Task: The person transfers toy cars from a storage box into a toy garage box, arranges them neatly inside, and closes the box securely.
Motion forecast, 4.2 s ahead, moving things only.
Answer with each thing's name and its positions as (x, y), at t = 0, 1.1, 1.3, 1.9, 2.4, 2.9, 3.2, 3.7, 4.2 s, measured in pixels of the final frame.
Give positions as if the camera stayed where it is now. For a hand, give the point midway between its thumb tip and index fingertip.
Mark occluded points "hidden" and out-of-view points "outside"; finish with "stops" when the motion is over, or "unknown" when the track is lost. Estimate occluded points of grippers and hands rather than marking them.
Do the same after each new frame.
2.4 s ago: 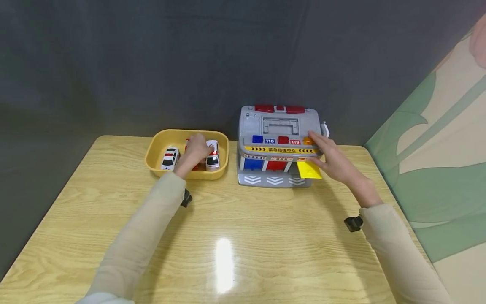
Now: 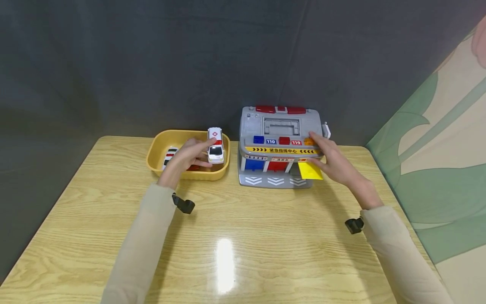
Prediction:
white toy ambulance: (216, 145) (220, 181) (227, 187) (231, 193) (236, 199) (241, 202) stops
left hand: (217, 142) (221, 178) (228, 183) (233, 190) (238, 196) (244, 201) stops
right hand: (314, 148) (313, 147) (314, 147) (296, 164) (257, 206) (251, 209) (253, 208) (263, 205) (308, 144)

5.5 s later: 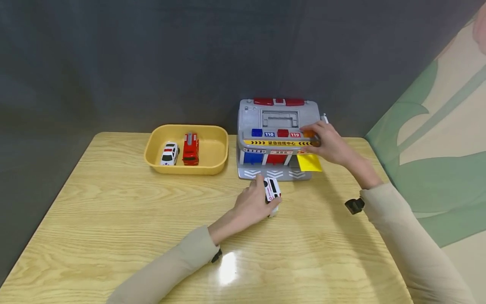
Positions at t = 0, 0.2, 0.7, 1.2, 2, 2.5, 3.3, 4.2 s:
white toy ambulance: (272, 193) (275, 193) (266, 192) (263, 191) (281, 186) (297, 185) (302, 176) (299, 172)
left hand: (277, 189) (283, 192) (269, 201) (264, 201) (283, 197) (299, 194) (305, 180) (303, 176)
right hand: (307, 141) (308, 141) (308, 141) (311, 141) (317, 142) stops

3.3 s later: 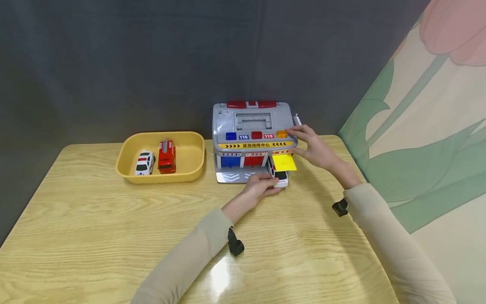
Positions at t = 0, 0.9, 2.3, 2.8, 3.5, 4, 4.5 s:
left hand: (282, 179) (280, 175) (273, 166) (274, 164) (270, 168) (265, 173) (242, 143)
right hand: (294, 141) (294, 141) (293, 142) (293, 142) (293, 142) (290, 141) (284, 142)

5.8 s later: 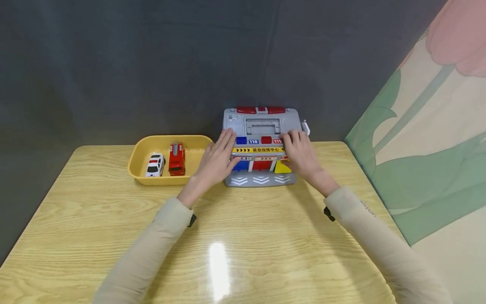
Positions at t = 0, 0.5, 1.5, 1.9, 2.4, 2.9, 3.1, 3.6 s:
right hand: (287, 148) (287, 146) (280, 149) (268, 145) stops

